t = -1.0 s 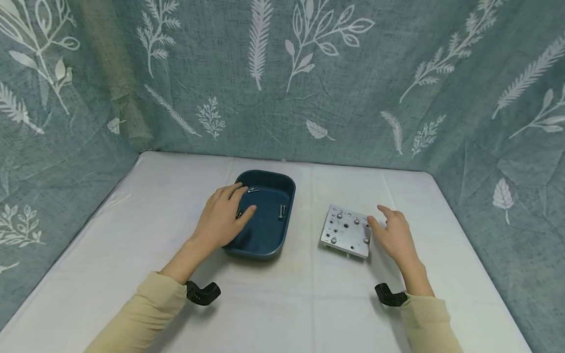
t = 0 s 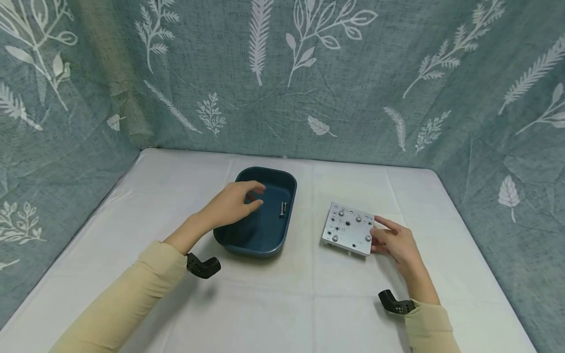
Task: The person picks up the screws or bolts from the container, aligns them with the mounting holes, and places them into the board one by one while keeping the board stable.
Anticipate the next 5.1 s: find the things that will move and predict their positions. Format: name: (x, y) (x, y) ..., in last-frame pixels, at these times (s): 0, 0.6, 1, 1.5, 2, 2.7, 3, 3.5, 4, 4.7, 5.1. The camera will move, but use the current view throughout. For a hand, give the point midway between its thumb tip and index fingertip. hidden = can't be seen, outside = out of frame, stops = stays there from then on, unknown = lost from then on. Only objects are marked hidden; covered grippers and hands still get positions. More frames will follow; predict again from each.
long silver bolt: (285, 208) (285, 208) (286, 207) (286, 208) (283, 212) (277, 211) (277, 192) (304, 200) (335, 219) (344, 221) (347, 221)
left hand: (255, 197) (269, 208) (272, 208) (272, 207) (269, 210) (261, 207) (264, 187) (289, 192) (320, 207) (329, 210) (334, 210)

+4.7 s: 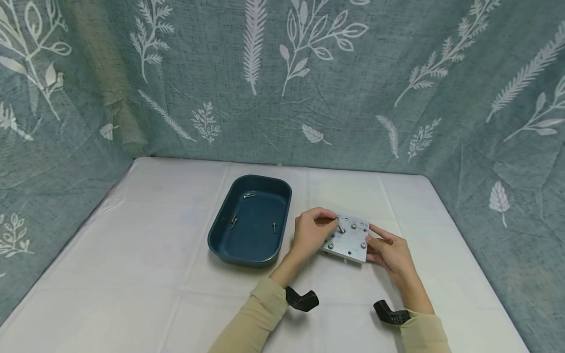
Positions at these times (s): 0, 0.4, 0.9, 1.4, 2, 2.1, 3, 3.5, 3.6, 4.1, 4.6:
left hand: (325, 218) (330, 217) (332, 217) (331, 219) (333, 226) (334, 225) (306, 216) (252, 201) (252, 200) (255, 197) (265, 212)

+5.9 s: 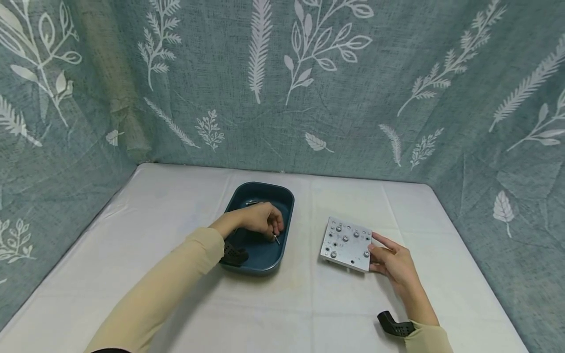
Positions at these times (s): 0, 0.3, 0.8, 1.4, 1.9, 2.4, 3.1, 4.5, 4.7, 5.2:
medium silver bolt: (276, 239) (272, 236) (288, 208) (325, 227) (346, 251) (347, 255) (353, 259) hidden hidden (354, 260)
left hand: (267, 233) (263, 228) (275, 202) (311, 221) (333, 242) (334, 246) (341, 252) (341, 254) stops

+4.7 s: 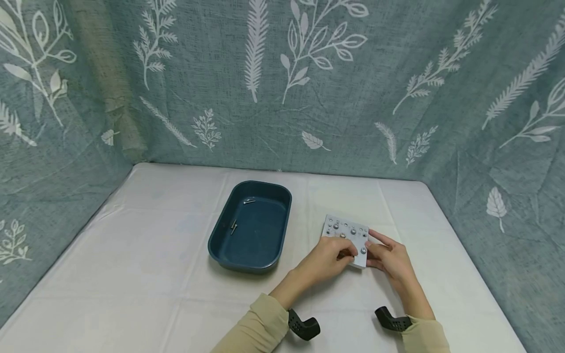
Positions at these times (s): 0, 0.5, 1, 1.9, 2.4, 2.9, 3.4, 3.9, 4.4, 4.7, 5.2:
left hand: (342, 255) (340, 255) (339, 255) (274, 223) (255, 257) (258, 260) (257, 262) (256, 254) (258, 238) (266, 227) (294, 218)

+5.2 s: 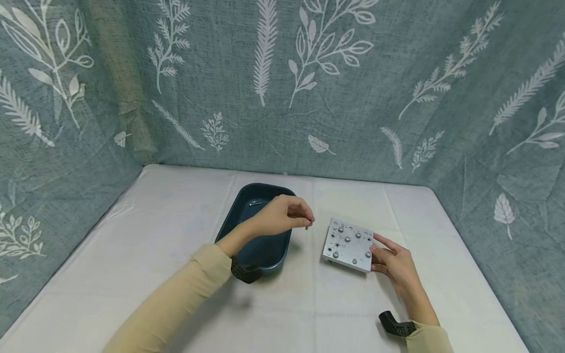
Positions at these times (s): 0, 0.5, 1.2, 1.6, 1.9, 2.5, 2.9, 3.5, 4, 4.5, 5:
short silver bolt: (306, 227) (332, 235) hidden hidden hidden (330, 248) stops
left hand: (299, 220) (319, 232) (321, 241) (321, 243) (319, 244) (302, 235) (266, 220) (249, 226) (250, 232) (251, 229) (247, 250)

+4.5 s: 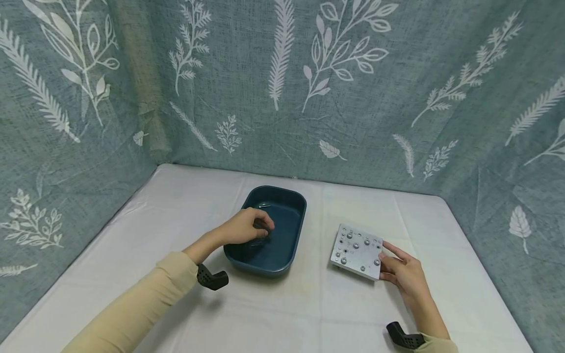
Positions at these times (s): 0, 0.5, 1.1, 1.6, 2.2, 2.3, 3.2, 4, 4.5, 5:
slim metal bolt: hidden hidden hidden hidden hidden hidden hidden (324, 231) (342, 238) (346, 247)
left hand: (260, 231) (256, 252) (252, 259) (244, 257) (250, 261) (252, 262) (270, 238) (318, 224) (332, 230) (338, 239)

